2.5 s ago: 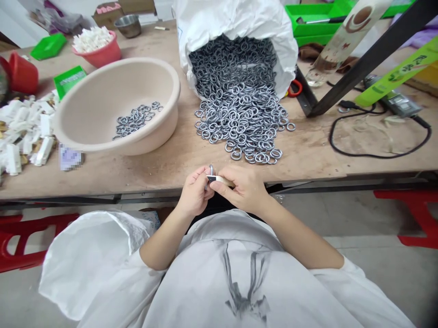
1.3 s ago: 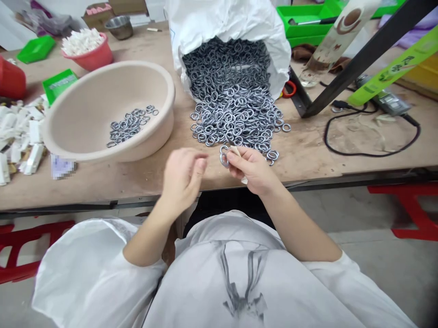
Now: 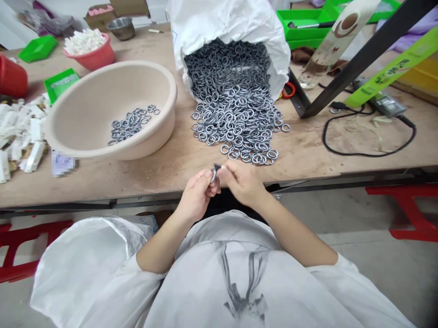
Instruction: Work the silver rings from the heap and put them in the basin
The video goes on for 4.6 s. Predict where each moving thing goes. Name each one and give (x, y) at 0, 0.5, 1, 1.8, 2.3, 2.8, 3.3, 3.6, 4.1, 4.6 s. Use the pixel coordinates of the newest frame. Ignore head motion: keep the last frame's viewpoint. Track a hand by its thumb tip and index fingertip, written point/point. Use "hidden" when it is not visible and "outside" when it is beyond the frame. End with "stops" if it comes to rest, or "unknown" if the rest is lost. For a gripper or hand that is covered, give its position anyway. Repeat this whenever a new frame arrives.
small trimming knife with cream handle: (220, 168) (227, 147) (227, 169) (218, 177) (227, 144) (229, 153) (232, 165) (232, 165) (228, 166) (219, 179)
bunch of silver rings: (213, 176) (199, 172) (214, 171) (211, 171) (207, 177) (214, 173) (209, 180) (207, 177) (210, 184) (210, 182)
left hand: (217, 171)/(212, 187) (204, 170)/(207, 165) (216, 169)/(215, 178) (217, 169)/(211, 181) (210, 172)/(212, 168) (214, 163)/(215, 175) (211, 166)/(215, 175) (216, 171)/(216, 175) (218, 173)/(212, 185) (217, 175)/(212, 183)
right hand: (219, 165)/(224, 176) (220, 151)/(220, 153) (212, 176)/(213, 167) (211, 178)/(227, 187) (226, 147)/(230, 146) unknown

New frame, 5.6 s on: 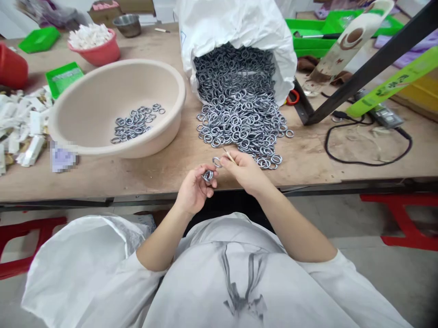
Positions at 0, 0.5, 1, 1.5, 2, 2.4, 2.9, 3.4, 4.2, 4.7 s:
small trimming knife with cream handle: (229, 156) (230, 160) (227, 177) (237, 153) (239, 166) (240, 167) (233, 176) (223, 186) (239, 175) (239, 171)
bunch of silver rings: (208, 176) (215, 182) (218, 190) (207, 183) (214, 175) (207, 176) (218, 181) (213, 183) (219, 182) (208, 179)
left hand: (209, 169)/(213, 169) (221, 169)/(217, 185) (227, 176)/(219, 192) (213, 174)/(214, 172) (228, 170)/(224, 171) (220, 169)/(218, 176) (217, 170)/(218, 183) (213, 169)/(214, 183) (223, 170)/(220, 183) (223, 173)/(217, 179)
right hand: (217, 157)/(219, 165) (222, 167)/(222, 171) (226, 175)/(234, 187) (233, 156)/(234, 157) (227, 165)/(228, 171) (230, 168)/(231, 178) (218, 183)/(223, 176) (218, 192)/(223, 195) (224, 180)/(229, 171) (227, 172)/(224, 168)

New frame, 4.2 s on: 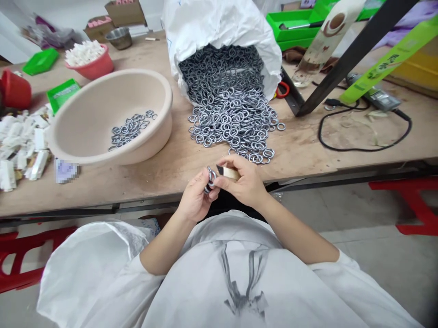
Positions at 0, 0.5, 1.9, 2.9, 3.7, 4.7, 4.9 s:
small trimming knife with cream handle: (229, 172) (228, 167) (218, 180) (242, 153) (245, 152) (233, 172) (234, 174)
bunch of silver rings: (209, 180) (200, 178) (210, 181) hidden hidden hidden hidden
left hand: (211, 168)/(211, 182) (212, 171)/(209, 178) (209, 172)/(209, 186) (214, 126)/(207, 113) (211, 128)/(213, 123) (225, 175)/(226, 169) (227, 177)/(226, 178)
right hand: (213, 178)/(219, 169) (215, 169)/(214, 166) (211, 184)/(225, 193) (241, 154)/(242, 163) (242, 154)/(242, 162) (222, 177)/(216, 172) (222, 180)/(218, 172)

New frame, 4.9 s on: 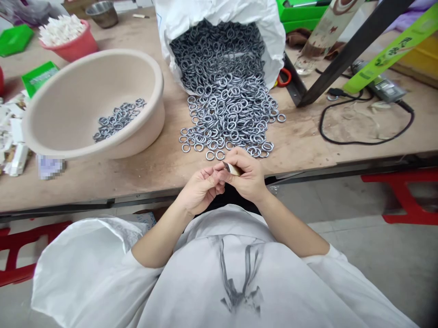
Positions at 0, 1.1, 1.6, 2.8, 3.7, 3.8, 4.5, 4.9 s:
small trimming knife with cream handle: (231, 169) (218, 176) (224, 156) (206, 164) (221, 169) (223, 171) (214, 176) (230, 154)
bunch of silver rings: hidden (211, 172) (210, 184) (194, 182) (205, 170) (210, 171) (207, 170) (205, 179)
left hand: (223, 172)/(223, 173) (218, 172)/(212, 184) (210, 175)/(209, 189) (195, 173)/(196, 176) (208, 165)/(209, 175) (211, 166)/(211, 177) (212, 166)/(206, 179) (211, 175)/(207, 189)
right hand: (218, 175)/(215, 167) (217, 171)/(231, 181) (210, 161)/(217, 168) (201, 168)/(213, 178) (208, 173)/(209, 172) (211, 174)/(210, 167) (207, 182)/(220, 188) (222, 156)/(227, 160)

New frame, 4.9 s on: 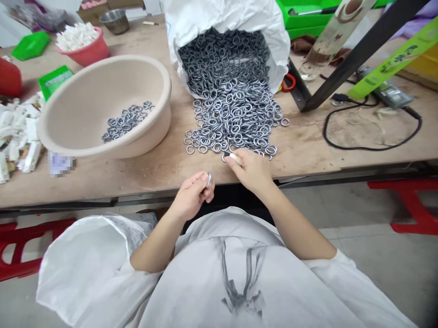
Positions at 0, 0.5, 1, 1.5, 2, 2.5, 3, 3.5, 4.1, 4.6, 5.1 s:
small trimming knife with cream handle: (233, 157) (229, 167) (223, 177) (218, 179) (220, 157) (207, 149) (213, 163) (217, 166) (207, 177) (211, 143) (199, 150)
bunch of silver rings: (208, 180) (203, 183) (211, 178) (206, 176) (203, 182) (175, 181) (200, 176) (199, 183) (200, 183) (180, 184) (178, 183)
left hand: (214, 176)/(209, 190) (204, 163)/(211, 174) (209, 170)/(210, 187) (209, 168)/(206, 185) (204, 176)/(203, 193) (178, 171)/(186, 168) (207, 170)/(209, 179) (202, 166)/(202, 184) (203, 163)/(201, 182) (183, 164)/(182, 184) (180, 165)/(185, 168)
right hand: (225, 159)/(230, 162) (218, 165)/(218, 171) (210, 184)/(209, 173) (210, 182)/(215, 181) (215, 159)/(220, 167) (202, 153)/(204, 158) (206, 166)/(206, 169) (206, 173)/(208, 172) (201, 179)/(212, 188) (201, 148)/(210, 159) (193, 155)/(193, 157)

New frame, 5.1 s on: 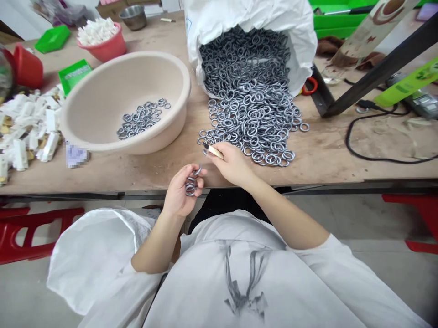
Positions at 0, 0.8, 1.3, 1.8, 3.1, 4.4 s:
small trimming knife with cream handle: (214, 150) (238, 165) (229, 183) (243, 155) (254, 155) (258, 156)
bunch of silver rings: (192, 182) (225, 186) (219, 186) (119, 71) hidden hidden
left hand: (196, 165)/(199, 168) (229, 173)/(224, 189) (225, 173)/(219, 184) (128, 73)/(125, 70) (212, 143)/(209, 146) (212, 142)/(206, 141)
right hand: (208, 155)/(207, 157) (232, 172)/(230, 176) (222, 186)/(239, 193) (235, 156)/(245, 169) (252, 155)/(257, 166) (253, 159)/(256, 169)

